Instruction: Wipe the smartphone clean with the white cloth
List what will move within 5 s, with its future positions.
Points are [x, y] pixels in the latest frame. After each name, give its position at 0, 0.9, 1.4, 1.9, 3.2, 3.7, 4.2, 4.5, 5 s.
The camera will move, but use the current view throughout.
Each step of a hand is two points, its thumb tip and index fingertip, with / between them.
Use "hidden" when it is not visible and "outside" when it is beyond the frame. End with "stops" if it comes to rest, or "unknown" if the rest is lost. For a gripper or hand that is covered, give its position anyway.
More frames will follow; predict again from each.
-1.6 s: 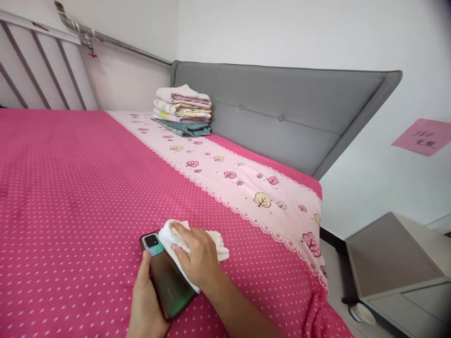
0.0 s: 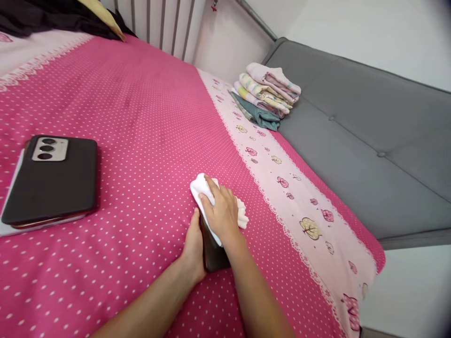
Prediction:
iridescent brown smartphone: [212, 248] [212, 222] [213, 267] hidden [253, 241] [242, 232] [219, 240] [211, 232] [208, 225]
white cloth: [209, 199] [227, 251] [214, 207] [221, 208] [271, 225] [260, 236] [239, 245] [239, 257] [267, 278]
left hand: [204, 208]/[224, 211] [206, 209]/[229, 219] [210, 215]/[222, 207] unknown
right hand: [203, 195]/[206, 176] [220, 264]/[226, 235] [211, 210]/[219, 186] [217, 211]/[227, 188] [274, 193]/[260, 198] [261, 203]/[254, 212] [240, 219]/[237, 217] [237, 230]/[239, 218] [262, 266]/[269, 240]

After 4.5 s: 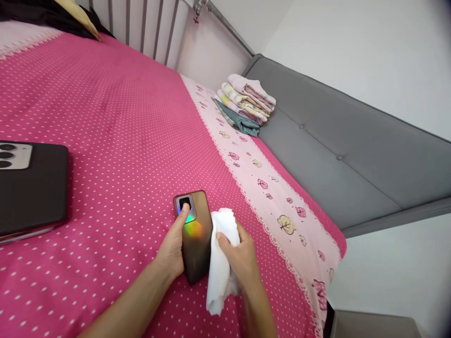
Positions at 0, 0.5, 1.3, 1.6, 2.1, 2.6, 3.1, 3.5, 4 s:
iridescent brown smartphone: [195, 237] [192, 230] [189, 227] [190, 229] [195, 235] [206, 249] [204, 245] [210, 246] [214, 252]
white cloth: [222, 258] [248, 275] [199, 289] [205, 295] [223, 277] [227, 224] [225, 243] [249, 250] [245, 245]
left hand: [192, 206]/[206, 218] [170, 200]/[201, 203] [161, 204]/[195, 205] [161, 204]/[198, 203] [163, 207]/[207, 208] [191, 215]/[224, 213] [187, 214]/[223, 215] [196, 219]/[223, 224] [216, 250]/[230, 222]
right hand: [220, 233]/[223, 221] [243, 264]/[250, 239] [200, 299]/[198, 266] [207, 299]/[202, 266] [225, 272]/[225, 243] [232, 216]/[235, 189] [230, 237]/[229, 212] [254, 241]/[262, 214] [253, 235]/[240, 208]

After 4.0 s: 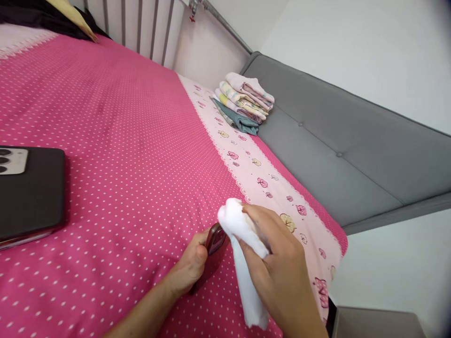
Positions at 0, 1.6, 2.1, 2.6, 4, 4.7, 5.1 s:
iridescent brown smartphone: [213, 253] hidden [209, 234] [205, 249] [200, 235] [196, 243] [196, 243]
white cloth: [244, 246] [221, 248] [221, 282] [217, 310] [204, 277] [216, 256] [215, 256]
right hand: [251, 236]/[238, 209] [226, 244]/[213, 230] [219, 283]/[206, 266] [212, 303]/[199, 290] [194, 290]/[206, 253] [213, 242]/[220, 227] [213, 242]/[219, 228]

